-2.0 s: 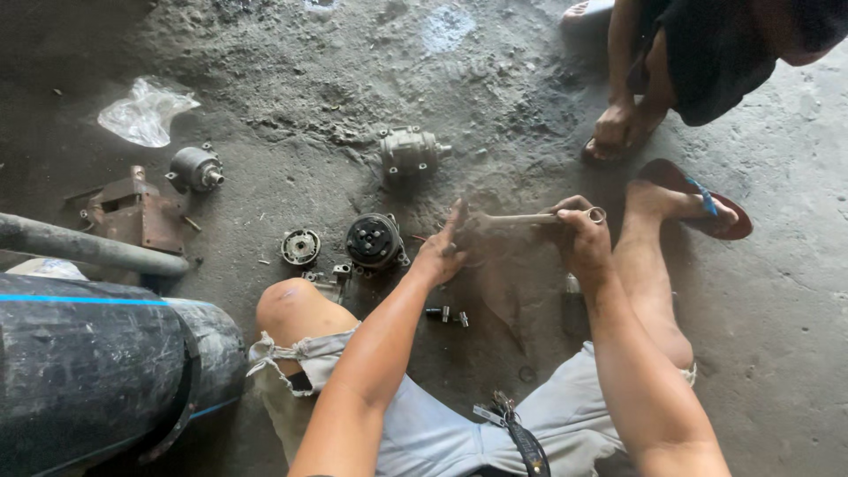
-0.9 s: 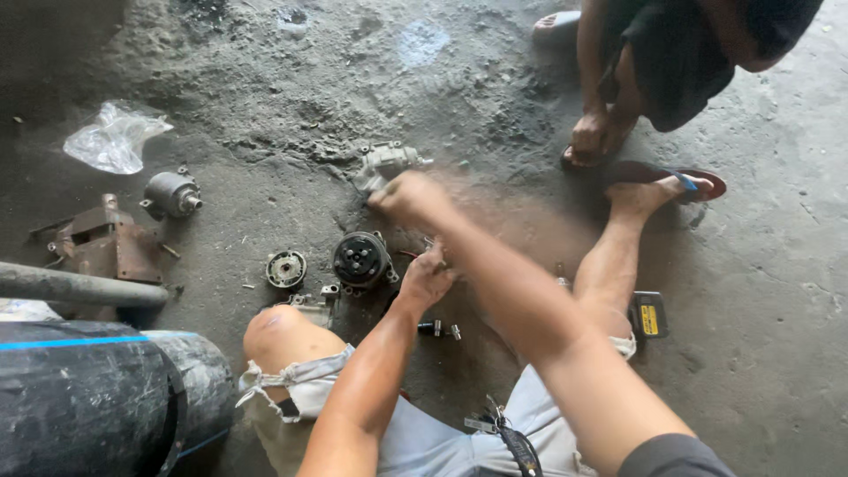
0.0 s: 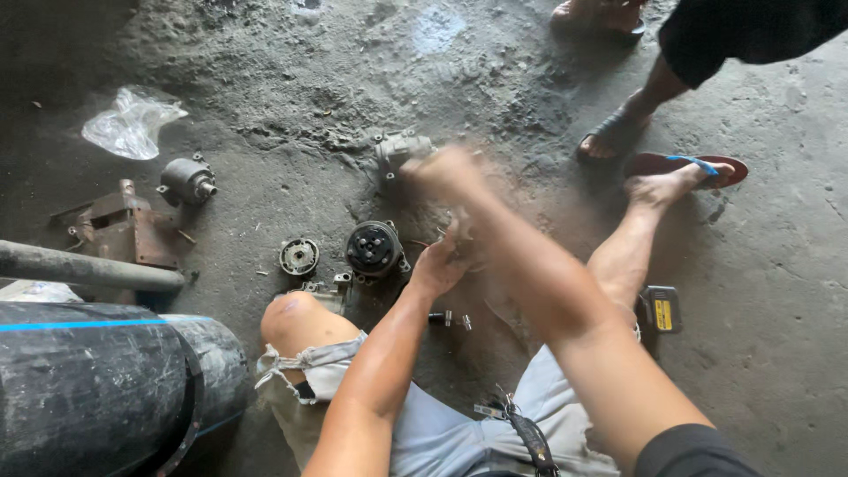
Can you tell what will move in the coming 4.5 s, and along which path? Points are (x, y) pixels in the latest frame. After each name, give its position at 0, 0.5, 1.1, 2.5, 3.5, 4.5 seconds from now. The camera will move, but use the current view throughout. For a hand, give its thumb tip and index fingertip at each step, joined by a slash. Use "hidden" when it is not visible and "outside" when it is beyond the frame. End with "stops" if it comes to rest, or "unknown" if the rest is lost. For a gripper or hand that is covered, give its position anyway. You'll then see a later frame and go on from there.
silver combination wrench: (435, 196) (493, 301) (538, 210) (496, 196) (540, 254) (456, 298)
metal jaw puller: (462, 238) (478, 253) (480, 246) (482, 255) (482, 251) (478, 241)
left hand: (473, 258)/(457, 210) (481, 270)/(462, 222) (485, 263)/(468, 210) (480, 272)/(469, 226) (471, 271)/(473, 218) (471, 277)/(467, 237)
right hand: (412, 168)/(432, 180) (468, 319)/(462, 307) (565, 168)/(533, 169) (480, 143)/(483, 158) (593, 242)/(572, 227) (415, 335)/(419, 317)

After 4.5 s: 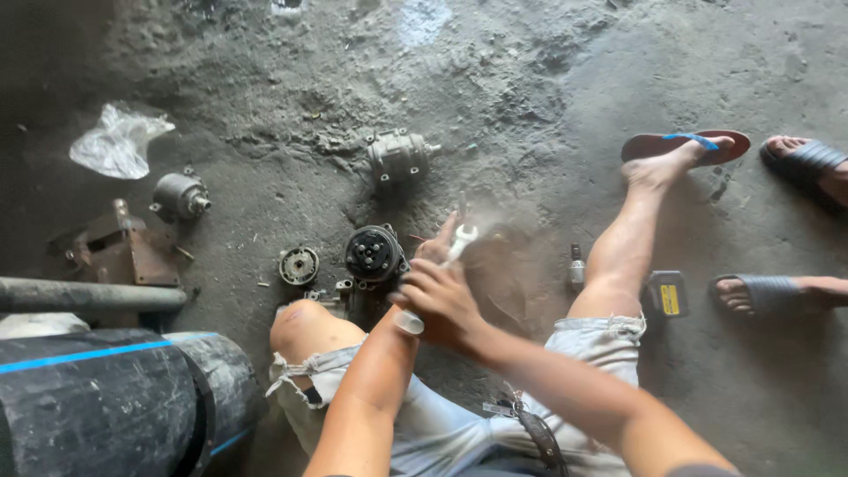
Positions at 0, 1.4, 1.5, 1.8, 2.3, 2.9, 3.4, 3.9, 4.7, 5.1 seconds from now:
silver combination wrench: (439, 276) (472, 301) (438, 295) (456, 190) (486, 287) (469, 192) (478, 288) (551, 238) (673, 253) (631, 256)
metal jaw puller: (462, 220) (455, 246) (455, 243) (455, 255) (455, 248) (451, 249) (454, 236) (458, 222) (520, 218) (562, 259)
left hand: (458, 257)/(452, 217) (462, 271)/(450, 233) (461, 269)/(447, 232) (468, 275)/(446, 231) (463, 266)/(450, 220) (461, 246)/(445, 231) (465, 262)/(461, 235) (472, 236)/(456, 233) (523, 229)/(512, 227) (487, 282)/(453, 215)
right hand: (399, 314)/(403, 296) (431, 337)/(435, 325) (388, 327)/(390, 312) (426, 144)/(431, 152) (498, 290)/(514, 276) (464, 120)/(468, 150) (437, 293)/(440, 292) (564, 221)/(539, 225) (589, 225)/(569, 229) (579, 227)/(568, 236)

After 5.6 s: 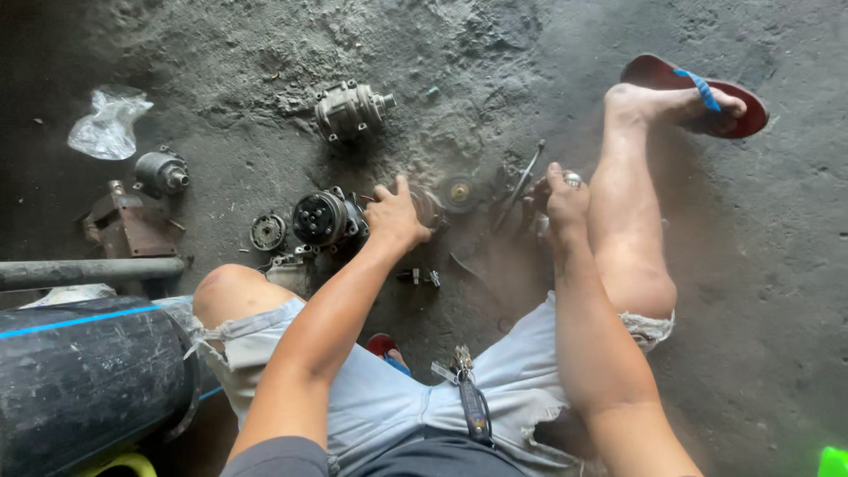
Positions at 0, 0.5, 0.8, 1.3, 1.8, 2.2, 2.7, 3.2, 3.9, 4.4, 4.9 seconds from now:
silver combination wrench: (567, 182) (560, 181) (525, 185) (484, 280) (484, 316) stops
round compressor pulley: (423, 209) (454, 158) (438, 128) stops
dark snap ring pliers: hidden hidden hidden hidden (495, 257) (494, 262) (479, 269) (483, 274) (448, 184) (437, 169) (438, 163)
compressor with red wire: hidden (408, 218) (408, 218) (408, 218) (408, 218) (408, 218) (408, 218) (408, 218) (417, 219) (407, 209) (423, 198)
left hand: (421, 242)/(407, 182) (431, 153)/(397, 101) (395, 233)/(378, 205) (364, 257)/(354, 219) (379, 257)/(367, 241) (397, 261)/(387, 249) (449, 309)/(444, 280) (471, 314)/(471, 306) (472, 241)/(415, 202) (455, 228)/(415, 191) (470, 223)/(432, 178)
right hand: (552, 161)/(543, 175) (545, 161)/(540, 174) (506, 170)/(507, 191) (460, 234)/(479, 254) (472, 273)/(499, 254) (492, 283)/(498, 252) (476, 286)/(479, 247) (486, 235)/(472, 214) (471, 174)/(464, 135) (459, 151)/(456, 113) (460, 143)/(453, 106)

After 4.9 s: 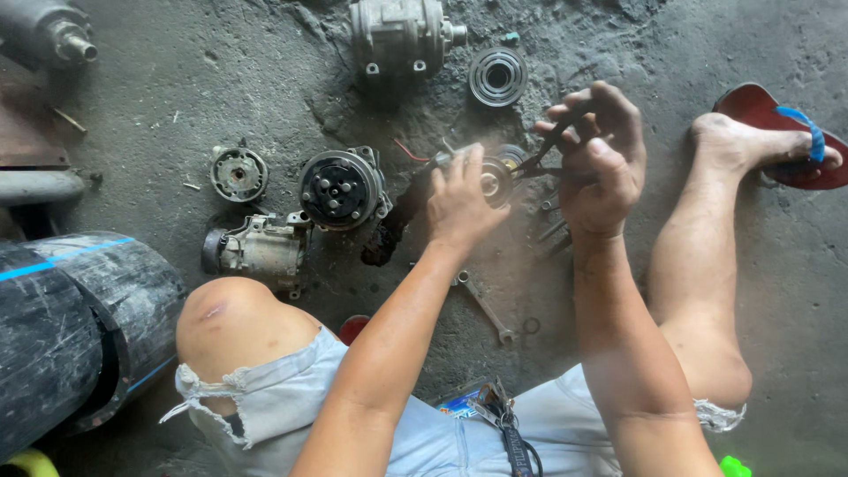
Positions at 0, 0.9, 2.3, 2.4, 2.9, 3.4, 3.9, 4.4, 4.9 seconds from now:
dark snap ring pliers: (543, 156) (543, 158) (540, 177) (536, 177) (536, 175) (529, 189) (520, 202) (546, 164) (596, 154)
left hand: (507, 210)/(477, 143) (496, 211)/(469, 146) (500, 207)/(470, 145) (502, 208)/(470, 146) (495, 209)/(462, 150) (488, 209)/(457, 154) (494, 220)/(461, 157) (494, 207)/(465, 150) (487, 213)/(460, 152)
right hand: (599, 148)/(600, 86) (566, 162)/(568, 117) (534, 191)/(544, 162) (525, 191)/(533, 161) (526, 190)/(530, 154) (517, 211)/(539, 177) (521, 222)/(539, 197) (538, 163)/(551, 148) (606, 165)/(621, 130)

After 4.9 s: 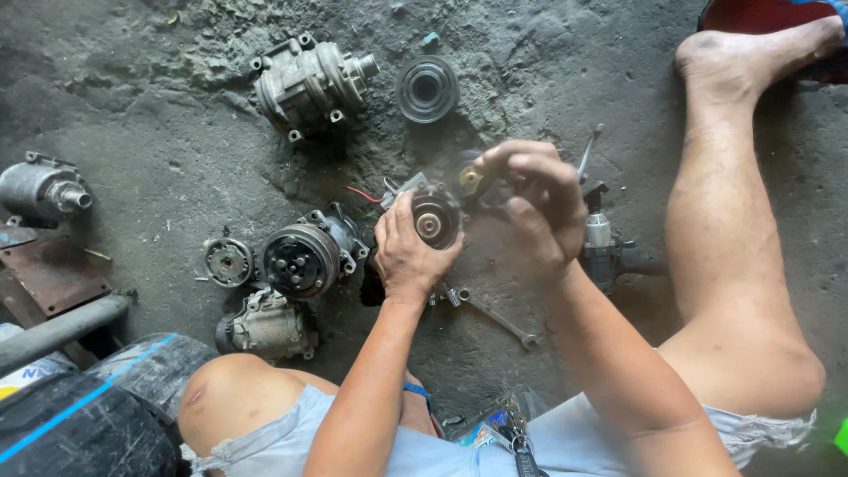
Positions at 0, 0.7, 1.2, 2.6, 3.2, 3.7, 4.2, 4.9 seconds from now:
dark snap ring pliers: (496, 192) (465, 201) (452, 191) (460, 193) (455, 193) (461, 192) (434, 216) (417, 230)
compressor with red wire: (428, 220) (429, 218) (429, 218) (428, 214) (426, 214) (426, 212) (415, 226) (402, 252)
left hand: (459, 235)/(407, 188) (461, 232)/(409, 187) (461, 232)/(409, 186) (462, 227)/(407, 180) (462, 225)/(408, 180) (461, 227)/(406, 177) (447, 243)/(398, 186) outside/(292, 471)
right hand: (512, 198)/(514, 158) (469, 211)/(456, 182) (455, 196)/(435, 171) (453, 185)/(440, 177) (460, 195)/(443, 162) (470, 190)/(452, 158) (440, 227)/(420, 206) (425, 221)/(409, 210)

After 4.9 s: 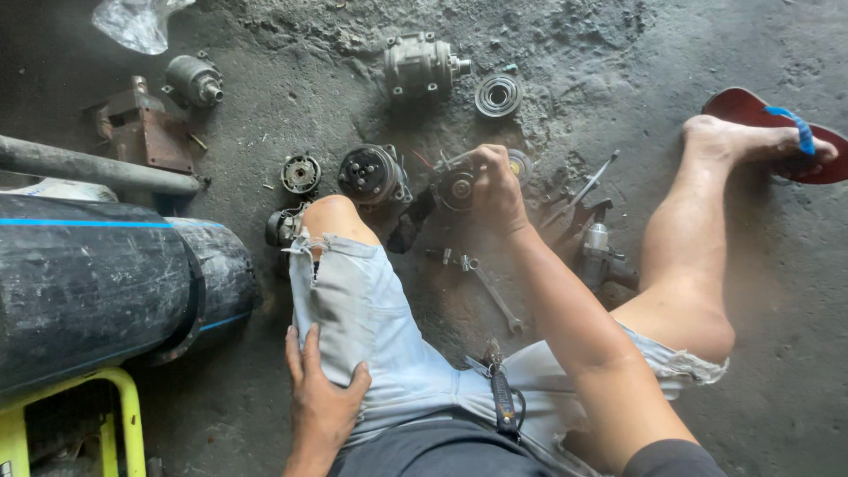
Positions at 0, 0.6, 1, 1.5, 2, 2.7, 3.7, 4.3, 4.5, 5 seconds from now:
dark snap ring pliers: (474, 172) (489, 168) (500, 164) (516, 159) (592, 458) (648, 290) (492, 126) (490, 134) stops
compressor with red wire: (458, 186) (466, 185) (465, 184) (465, 187) (470, 187) (465, 180) (471, 172) stops
left hand: (366, 366)/(312, 324) (484, 209)/(462, 154) (476, 196)/(466, 166) (486, 211)/(465, 165) (493, 210)/(471, 165) (490, 204)/(466, 154) (497, 196)/(474, 147) stops
right hand: (482, 170)/(476, 153) (475, 175)/(473, 158) (451, 186)/(452, 194) (564, 147)/(533, 145) (594, 436)/(634, 452) (663, 304)/(662, 254) (501, 129)/(503, 98) (489, 136)/(490, 112) (490, 131)/(488, 109) (495, 126)/(496, 104)

